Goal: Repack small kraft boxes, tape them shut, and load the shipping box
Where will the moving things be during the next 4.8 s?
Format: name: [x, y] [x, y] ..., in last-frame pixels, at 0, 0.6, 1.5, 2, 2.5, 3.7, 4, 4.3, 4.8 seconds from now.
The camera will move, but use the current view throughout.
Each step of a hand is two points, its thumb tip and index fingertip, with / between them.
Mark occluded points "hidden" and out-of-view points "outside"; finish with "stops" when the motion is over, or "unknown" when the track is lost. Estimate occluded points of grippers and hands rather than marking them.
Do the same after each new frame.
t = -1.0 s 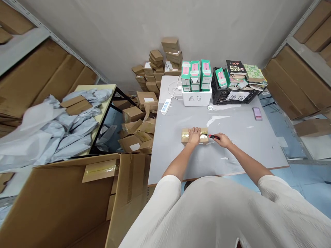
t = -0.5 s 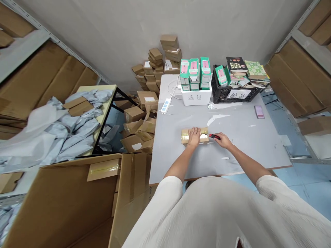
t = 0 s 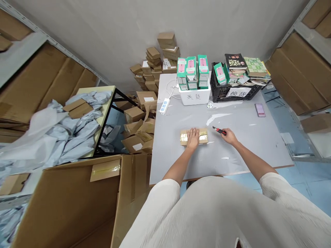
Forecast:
red and black utility knife: [220, 131] [231, 134] [227, 140] stops
left hand: [198, 135]/[198, 129] [199, 138]/[198, 131] [187, 140]/[181, 130] [187, 140]/[181, 131] [187, 140]/[185, 138] [185, 148]/[183, 138] [187, 147]/[186, 130] stops
right hand: [221, 134]/[221, 131] [229, 138]/[231, 137] [205, 134]/[203, 128] [206, 125]/[207, 127] [205, 129]/[203, 128] [201, 136]/[204, 126] [203, 135]/[204, 127] [213, 134]/[213, 124] [207, 137]/[204, 135]

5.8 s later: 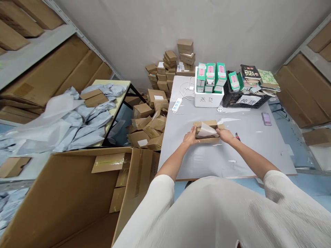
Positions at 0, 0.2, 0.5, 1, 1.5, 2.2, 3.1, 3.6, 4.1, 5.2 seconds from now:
small taped kraft box: [206, 134] [208, 129] [209, 130] [217, 130] stops
yellow book with green title: hidden hidden [208, 115] [204, 127] [209, 132] [204, 130] [196, 128] [195, 127] [196, 127] [201, 123]
white foam wrapping sleeve: [208, 130] [212, 126] [216, 121] [211, 127] [202, 123] [200, 131] [215, 120] [208, 127] [209, 126] [212, 121]
left hand: [200, 142]/[196, 125] [201, 138]/[197, 122] [201, 135]/[197, 121] [202, 129]/[197, 126] [202, 131]/[201, 129] [201, 129]/[201, 127] [192, 126]/[189, 127] [191, 124]/[188, 126] [191, 124]/[189, 126] [205, 125]/[203, 126]
right hand: [219, 133]/[217, 134] [222, 128]/[220, 130] [226, 126]/[224, 128] [216, 133]/[214, 134] [219, 131]/[216, 129] [211, 132]/[216, 121] [224, 122]/[221, 119] [209, 132]/[207, 125] [210, 133]/[207, 128] [204, 133]/[202, 130]

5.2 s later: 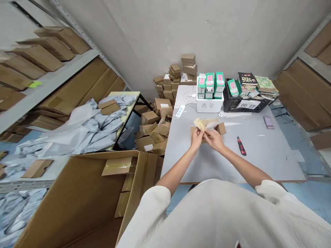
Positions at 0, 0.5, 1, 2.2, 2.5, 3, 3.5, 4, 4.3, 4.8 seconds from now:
yellow book with green title: [201, 127] [201, 133] [200, 126] [203, 131] [217, 126] [241, 111] [258, 94] [256, 82] stops
left hand: [204, 128]/[203, 129] [196, 128]/[195, 130] [201, 129]/[200, 129] [200, 138]/[200, 134] [213, 137]/[211, 132] [236, 122]/[231, 120] [251, 105]/[245, 103] [248, 90]/[246, 89] [243, 88]/[241, 87] [245, 92]/[241, 91]
right hand: [204, 135]/[203, 133] [208, 135]/[208, 134] [205, 135]/[204, 131] [212, 138]/[211, 138] [225, 134]/[223, 133] [247, 122]/[243, 119] [262, 106]/[257, 104] [258, 91]/[255, 90] [256, 93]/[254, 89] [251, 96]/[249, 91]

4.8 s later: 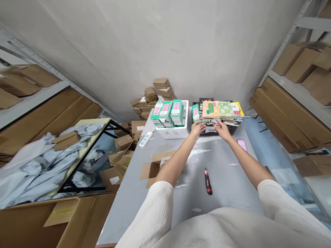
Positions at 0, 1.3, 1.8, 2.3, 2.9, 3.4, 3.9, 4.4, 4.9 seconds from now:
small taped kraft box: [157, 169] [157, 169] [157, 169] [157, 169] [157, 169] [157, 169] [160, 175] [136, 174] [58, 187]
white foam wrapping sleeve: [165, 162] [165, 162] [165, 162] [165, 162] [165, 162] [165, 162] [165, 162] [140, 171] [65, 178]
left hand: [206, 123]/[201, 121] [156, 181]/[154, 178] [119, 203]/[118, 200] outside outside outside [128, 186]/[130, 183] [125, 183]/[128, 182] [54, 202]/[75, 192]
right hand: [214, 126]/[214, 119] [167, 180]/[169, 175] [136, 192]/[140, 187] [65, 247]/[74, 239] outside outside/[56, 242] [144, 175]/[146, 171] [129, 183]/[129, 180] [78, 200]/[72, 195]

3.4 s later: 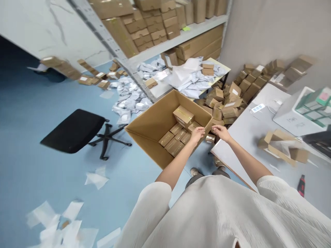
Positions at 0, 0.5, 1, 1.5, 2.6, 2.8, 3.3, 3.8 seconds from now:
small taped kraft box: [283, 148] [285, 146] [262, 130] [227, 100] hidden hidden hidden hidden
white foam wrapping sleeve: [285, 147] [285, 147] [262, 129] [229, 97] hidden hidden hidden hidden
left hand: [205, 131]/[205, 129] [254, 133]/[254, 131] [247, 128]/[246, 129] [215, 106]/[218, 109] [177, 126]/[179, 128] [175, 131]/[175, 132] unknown
right hand: [213, 129]/[212, 128] [260, 133]/[259, 131] [244, 130]/[241, 127] [220, 115]/[216, 109] [194, 125]/[191, 125] [189, 128]/[186, 129] [185, 137]/[184, 137] [184, 143]/[184, 143]

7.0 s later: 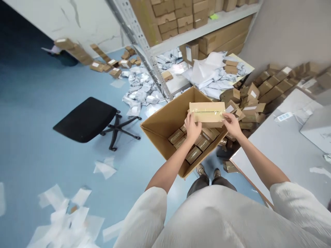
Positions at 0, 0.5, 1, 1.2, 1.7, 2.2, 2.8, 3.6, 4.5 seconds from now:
sealed kraft box with yellowish tape: [207, 113] [264, 126] [275, 143] [274, 146] [280, 147] [282, 149] stops
left hand: [198, 123]/[194, 112] [250, 129]/[254, 118] [268, 145]/[270, 138] [267, 146]/[269, 140] [256, 135]/[257, 129] [208, 122]/[209, 118] [201, 125]/[200, 121] [200, 126]/[194, 122] unknown
right hand: [222, 120]/[221, 115] [277, 138]/[277, 134] [288, 154]/[286, 151] [288, 156]/[285, 152] [275, 141]/[273, 136] [219, 123]/[217, 120] [205, 125]/[204, 123] [201, 124]/[204, 118] [199, 122]/[199, 120]

